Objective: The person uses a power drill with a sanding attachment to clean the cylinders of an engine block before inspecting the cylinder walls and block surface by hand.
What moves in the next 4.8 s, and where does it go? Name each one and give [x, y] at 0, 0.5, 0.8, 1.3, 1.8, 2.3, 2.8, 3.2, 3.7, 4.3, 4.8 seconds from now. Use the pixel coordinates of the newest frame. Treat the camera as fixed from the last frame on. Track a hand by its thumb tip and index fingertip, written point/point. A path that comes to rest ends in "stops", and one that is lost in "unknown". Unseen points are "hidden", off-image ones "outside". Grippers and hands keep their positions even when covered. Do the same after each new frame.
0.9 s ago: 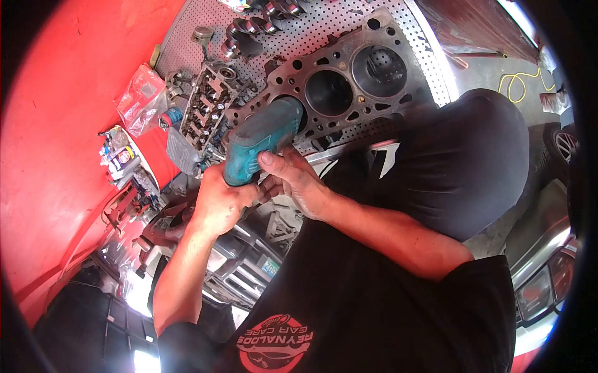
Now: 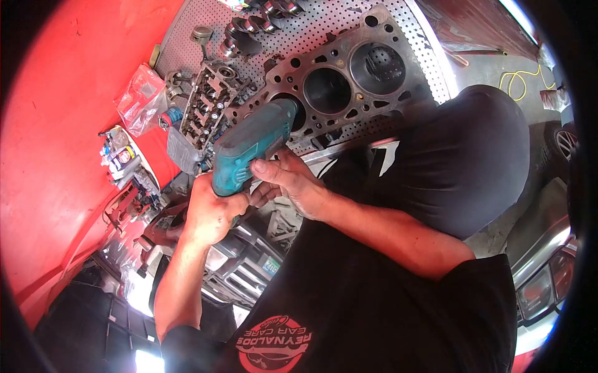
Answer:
teal power drill with sanding attachment: [250, 143] [245, 149] [241, 153] [232, 161] [227, 169] [219, 178] [211, 184] [208, 188] [205, 191] [201, 194] [200, 193]
left hand: [241, 199]/[244, 193] [239, 203]/[241, 199] [236, 206]/[238, 201] [230, 218]/[231, 211] [227, 228]/[226, 221] [221, 237]/[220, 230] [216, 244]/[216, 234] [213, 249]/[213, 238] [211, 253]/[210, 238] [206, 258]/[206, 244] [204, 256]/[203, 242]
right hand: [254, 165]/[250, 154] [252, 169]/[245, 156] [251, 171]/[243, 159] [247, 176]/[241, 169] [243, 181]/[238, 179] [238, 193]/[233, 187] [234, 197]/[225, 188] [231, 203]/[226, 193] [230, 210]/[225, 200] [229, 210]/[216, 204] [230, 215]/[216, 199]

